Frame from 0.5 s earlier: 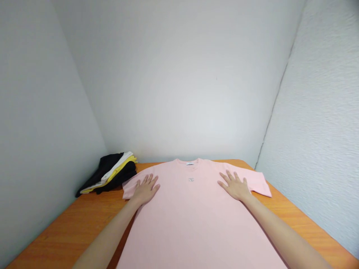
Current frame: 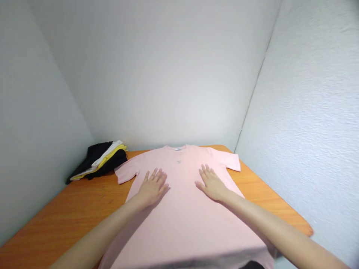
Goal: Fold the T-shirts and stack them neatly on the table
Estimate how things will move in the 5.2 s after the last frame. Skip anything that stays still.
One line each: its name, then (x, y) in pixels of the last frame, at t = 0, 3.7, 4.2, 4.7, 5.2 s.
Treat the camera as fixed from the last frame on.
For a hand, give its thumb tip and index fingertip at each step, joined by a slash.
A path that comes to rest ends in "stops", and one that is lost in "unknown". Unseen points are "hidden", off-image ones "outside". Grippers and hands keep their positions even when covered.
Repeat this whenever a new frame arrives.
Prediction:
pink T-shirt: (182, 203) (167, 210) (175, 210) (172, 211) (163, 203)
right hand: (196, 182)/(200, 169) (136, 140)/(140, 139) (154, 162)/(157, 158) (150, 177)/(157, 166) (145, 179)/(152, 168)

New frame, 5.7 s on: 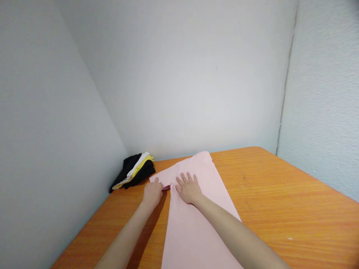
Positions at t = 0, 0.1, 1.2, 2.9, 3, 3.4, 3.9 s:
pink T-shirt: (196, 217) (196, 215) (202, 223) outside outside (208, 215) (208, 212)
left hand: (160, 190)/(161, 190) (159, 185)/(160, 184) (188, 188)/(187, 179) outside unknown
right hand: (176, 186)/(177, 177) (176, 188)/(179, 177) (191, 191)/(193, 178) unknown

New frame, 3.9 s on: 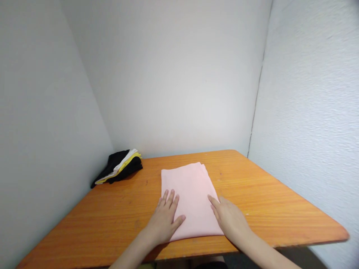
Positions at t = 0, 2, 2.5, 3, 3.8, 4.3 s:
pink T-shirt: (189, 200) (273, 199) stops
black T-shirt with round logo: (113, 163) (115, 161) (110, 150) (165, 222) (166, 230) (149, 237)
left hand: (184, 216)/(179, 197) (111, 171)/(108, 167) (96, 142)/(98, 142) (135, 264)/(146, 245) (151, 243)/(149, 254) (175, 240)/(172, 253)

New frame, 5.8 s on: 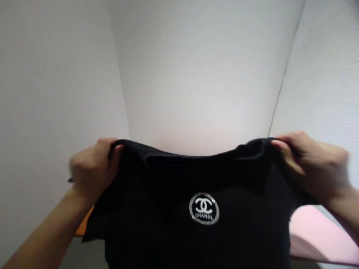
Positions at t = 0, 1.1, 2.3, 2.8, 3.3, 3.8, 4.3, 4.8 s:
black T-shirt with round logo: hidden (186, 208) (190, 202) (199, 206) (187, 199) (183, 211) (185, 205) (183, 191)

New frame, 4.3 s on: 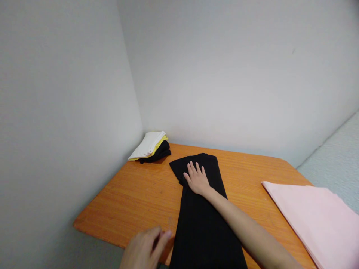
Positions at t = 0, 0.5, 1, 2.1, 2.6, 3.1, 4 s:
black T-shirt with round logo: (205, 213) (202, 195) (207, 205) (215, 232) (227, 242) (216, 213) outside
left hand: (169, 232)/(164, 251) (178, 168)/(174, 168) (200, 167)/(197, 167) outside (193, 248)/(195, 250) (202, 185)/(196, 184) unknown
right hand: (185, 175)/(188, 165) (189, 180)/(190, 168) (189, 199)/(192, 188) outside outside (236, 226)/(244, 225) outside

